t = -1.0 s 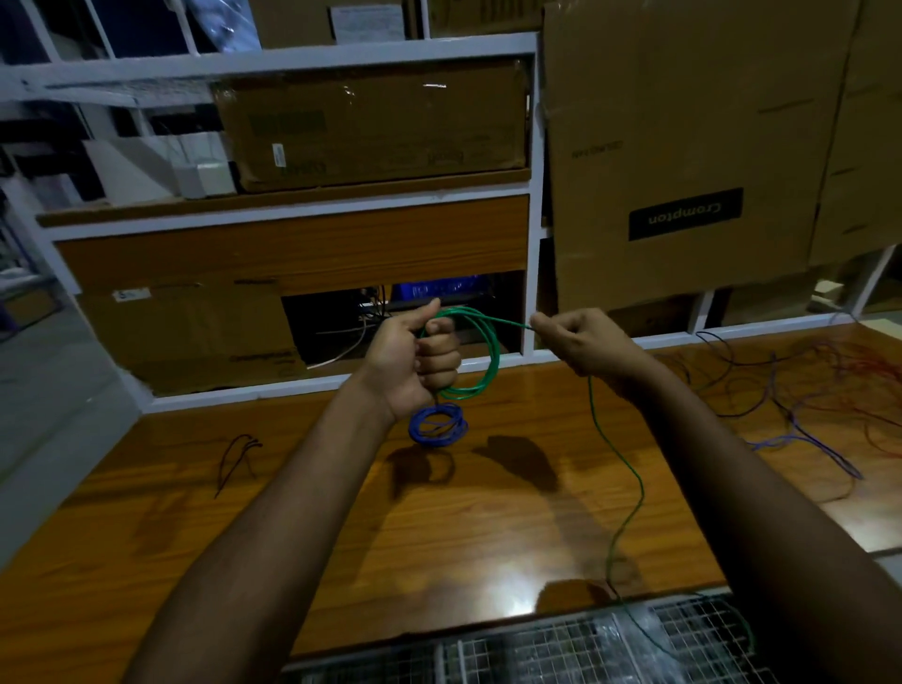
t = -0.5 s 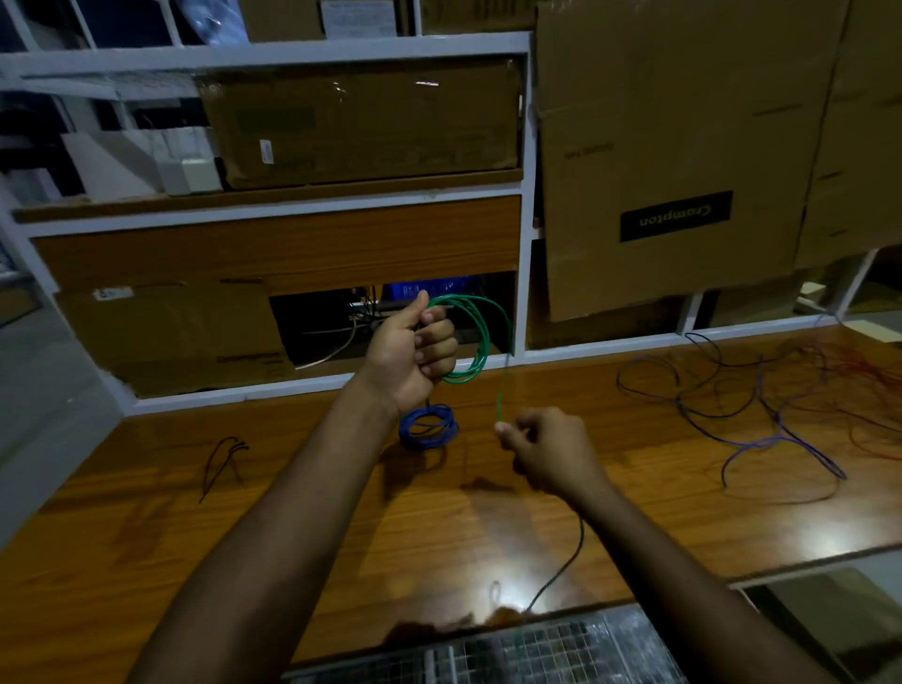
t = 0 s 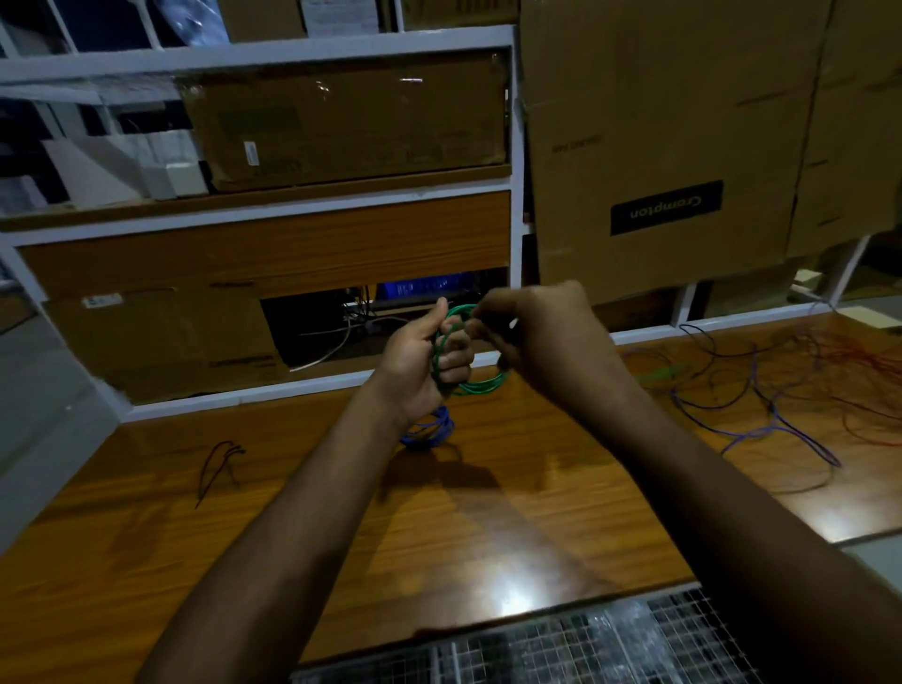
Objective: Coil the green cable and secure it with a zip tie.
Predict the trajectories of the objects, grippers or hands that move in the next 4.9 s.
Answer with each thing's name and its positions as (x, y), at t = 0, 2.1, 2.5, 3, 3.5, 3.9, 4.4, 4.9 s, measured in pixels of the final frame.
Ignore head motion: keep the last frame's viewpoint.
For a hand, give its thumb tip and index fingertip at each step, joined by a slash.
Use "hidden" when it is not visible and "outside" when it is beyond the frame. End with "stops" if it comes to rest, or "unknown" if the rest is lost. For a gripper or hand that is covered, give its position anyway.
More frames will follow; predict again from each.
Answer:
green cable: (472, 353) (363, 388) (354, 365) (425, 363) (474, 371) (461, 365) (438, 346) (435, 339)
left hand: (445, 304)/(454, 328) (356, 330)/(348, 361) (340, 319)/(311, 349) (399, 319)/(385, 350) (446, 327)/(438, 353) (433, 320)/(424, 347) (399, 305)/(399, 339) (389, 299)/(398, 335)
right hand: (478, 323)/(469, 315) (367, 340)/(361, 332) (430, 352)/(424, 346) (516, 353)/(512, 340) (547, 344)/(587, 281) (521, 325)/(516, 337) (480, 364)/(470, 361) (473, 365)/(468, 362)

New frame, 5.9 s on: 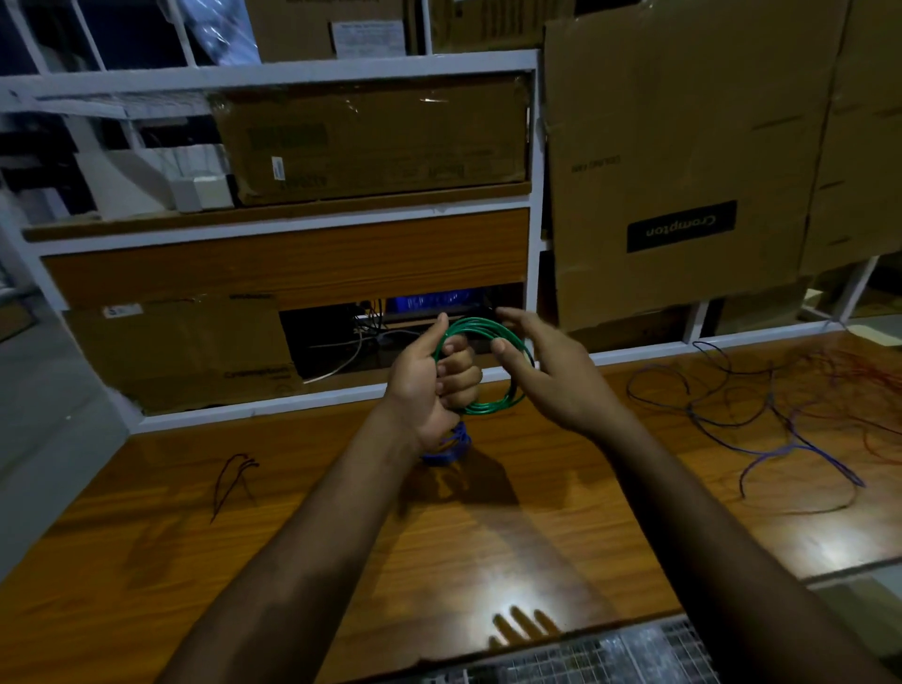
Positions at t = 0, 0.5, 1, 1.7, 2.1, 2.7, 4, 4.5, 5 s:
green cable: (483, 365) (483, 390) (505, 417) (546, 452) (473, 489) (262, 536) (278, 557) (304, 546) (408, 525)
black zip tie: (242, 477) (242, 477) (242, 477) (242, 477) (242, 477) (242, 477) (343, 534) (347, 489) (443, 467)
left hand: (442, 318)/(448, 352) (460, 335)/(470, 360) (469, 322)/(498, 372) (520, 374)/(532, 409) (452, 419)/(458, 453) (244, 495)/(236, 516) (272, 512)/(259, 532) (294, 485)/(291, 519) (388, 473)/(398, 475)
right hand: (496, 341)/(496, 313) (487, 352)/(479, 321) (501, 344)/(504, 360) (544, 400)/(544, 404) (477, 424)/(484, 464) (295, 493)/(293, 531) (333, 505)/(341, 485) (366, 469)/(371, 473) (465, 448)/(463, 442)

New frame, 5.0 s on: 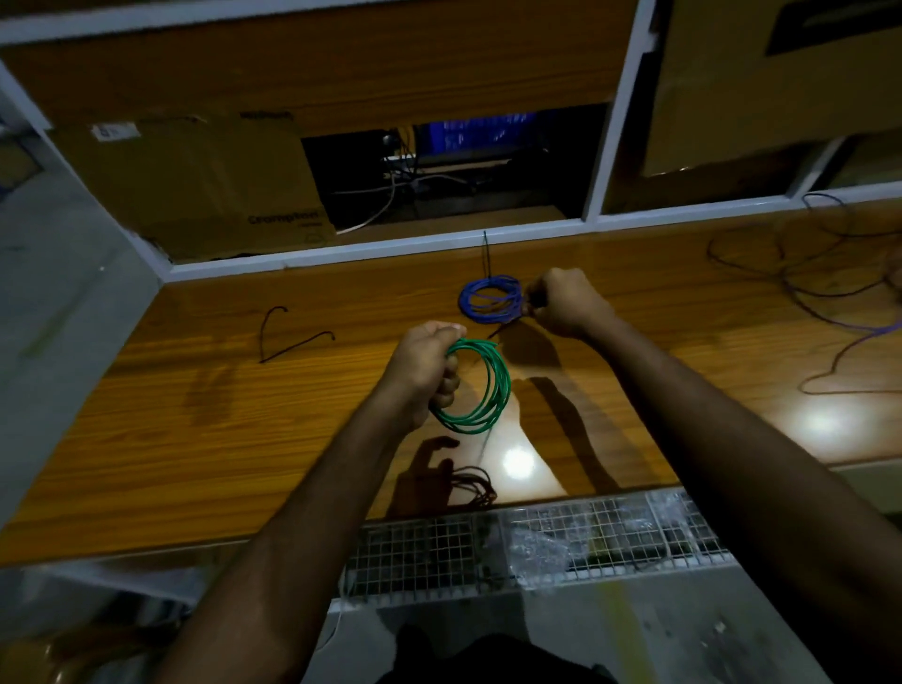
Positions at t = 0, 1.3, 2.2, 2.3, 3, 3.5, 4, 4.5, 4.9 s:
green cable: (475, 385) (686, 435) (735, 451) (744, 461) (734, 490) (758, 507) (729, 502) (729, 493) (732, 476)
black zip tie: (502, 327) (651, 404) (771, 384) (783, 389) (737, 404) (753, 412) (727, 410) (732, 404) (734, 390)
left hand: (452, 330)/(463, 333) (673, 365)/(688, 381) (714, 373)/(728, 388) (722, 382)/(737, 398) (717, 409)/(732, 425) (750, 413)/(769, 436) (723, 412)/(728, 432) (727, 405)/(724, 424) (732, 392)/(739, 417)
right hand: (532, 307)/(528, 301) (680, 348)/(673, 349) (795, 411)/(812, 400) (811, 404)/(828, 402) (783, 421)/(778, 410) (790, 426)/(782, 417) (772, 426)/(768, 417) (776, 421)/(773, 410) (777, 402)/(771, 395)

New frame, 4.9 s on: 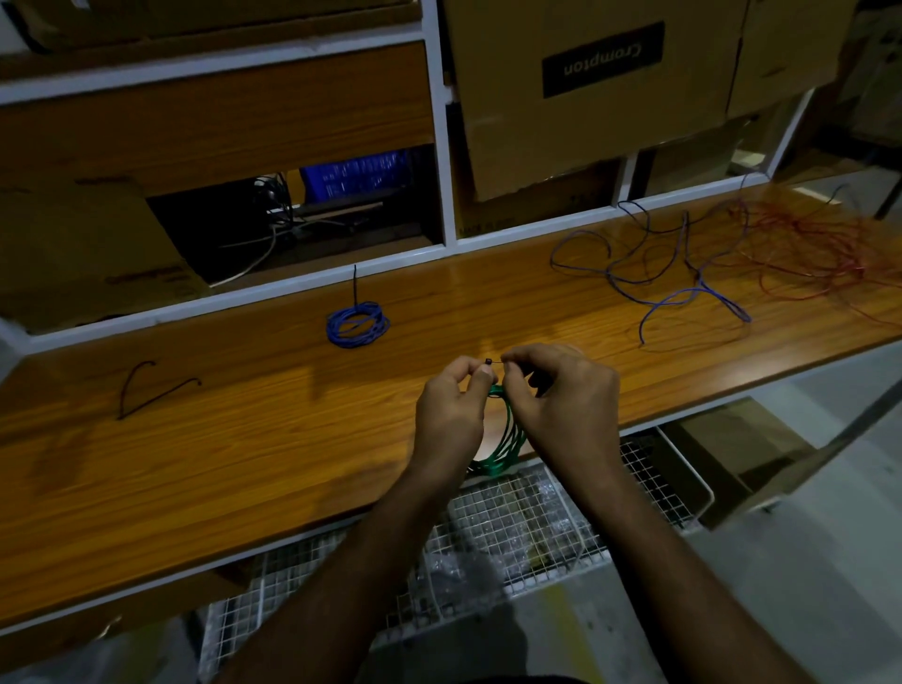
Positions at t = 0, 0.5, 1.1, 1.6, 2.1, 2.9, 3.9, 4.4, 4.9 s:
green cable: (499, 434) (508, 421) (518, 430) (515, 424) (510, 416) (506, 411) (431, 408) (358, 398) (337, 402)
black zip tie: (492, 361) (503, 352) (515, 355) (513, 360) (502, 354) (490, 330) (403, 336) (354, 347) (328, 358)
left hand: (488, 363)/(499, 383) (496, 354)/(503, 372) (516, 357)/(532, 363) (507, 359)/(525, 365) (496, 353)/(512, 364) (476, 354)/(492, 364) (382, 352)/(415, 369) (322, 393)/(330, 376) (306, 391)/(308, 376)
right hand: (510, 363)/(506, 358) (522, 354)/(517, 347) (523, 355)/(520, 348) (512, 339)/(518, 352) (504, 333)/(505, 343) (492, 278)/(488, 286) (454, 386)/(444, 388) (381, 391)/(374, 390) (357, 374)/(368, 378)

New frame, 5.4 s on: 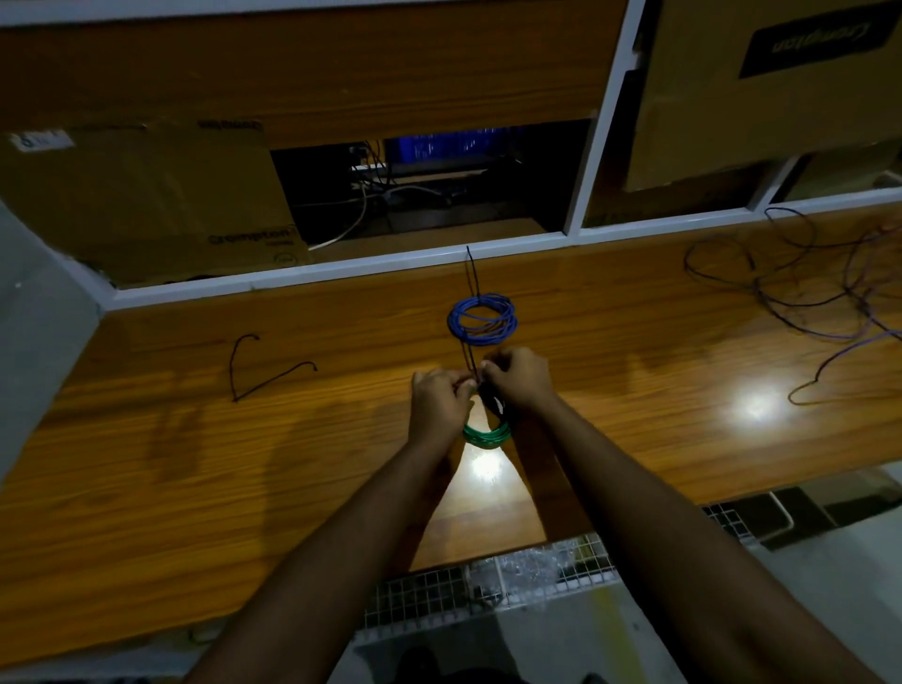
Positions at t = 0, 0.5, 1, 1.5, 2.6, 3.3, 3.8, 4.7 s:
green cable: (486, 420) (493, 416) (495, 412) (493, 416) (497, 421) (492, 413) (515, 400) (531, 403)
black zip tie: (474, 361) (480, 359) (483, 358) (479, 358) (480, 362) (480, 365) (506, 355) (514, 356)
left hand: (467, 379)/(467, 372) (473, 384)/(479, 376) (473, 384)/(476, 377) (480, 390)/(477, 379) (474, 388)/(477, 389) (457, 389)/(449, 372) (481, 407)/(480, 397) (752, 457)/(727, 403)
right hand: (483, 362)/(485, 367) (486, 373)/(481, 373) (493, 366)/(489, 369) (488, 369)/(483, 370) (482, 378)/(485, 379) (506, 414)/(513, 388) (535, 404)/(538, 382) (761, 414)/(790, 381)

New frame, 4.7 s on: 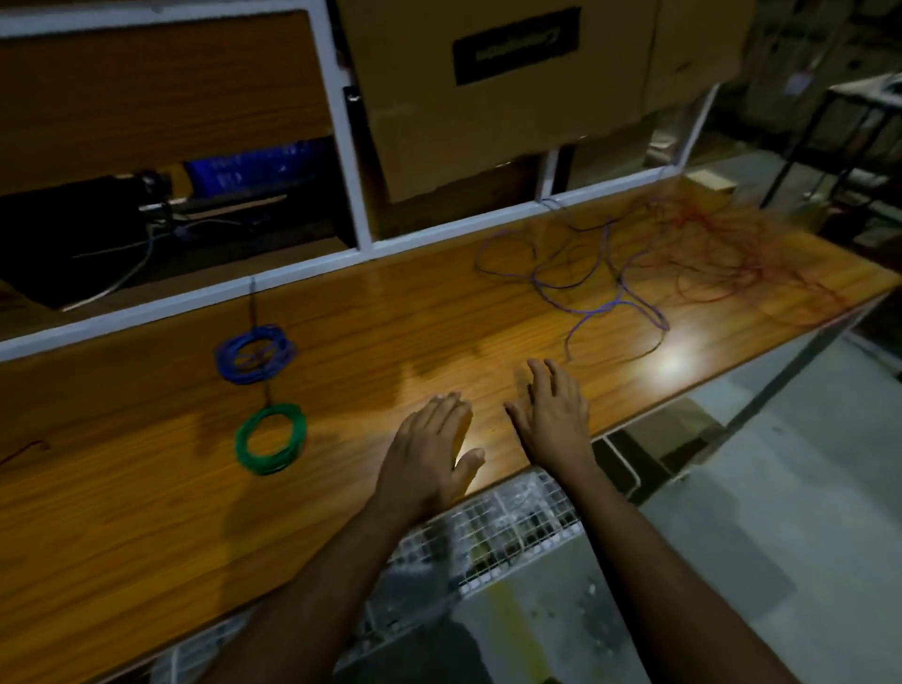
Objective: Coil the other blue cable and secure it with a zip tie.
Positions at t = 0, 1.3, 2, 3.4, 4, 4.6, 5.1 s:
long blue cable: (585, 282) (548, 285) (510, 314) (452, 297) (449, 322) (434, 294) (455, 278)
left hand: (483, 447)/(468, 398) (464, 344)/(477, 338) (337, 306)/(341, 306) (355, 240)/(378, 249) (350, 279)/(373, 298) (307, 249)/(305, 283) (290, 211)/(285, 244)
right hand: (510, 400)/(534, 363) (535, 320)/(527, 317) (472, 401)/(471, 395) (424, 169)/(395, 235) (411, 243)/(437, 292) (488, 286)/(486, 315) (430, 394)/(427, 418)

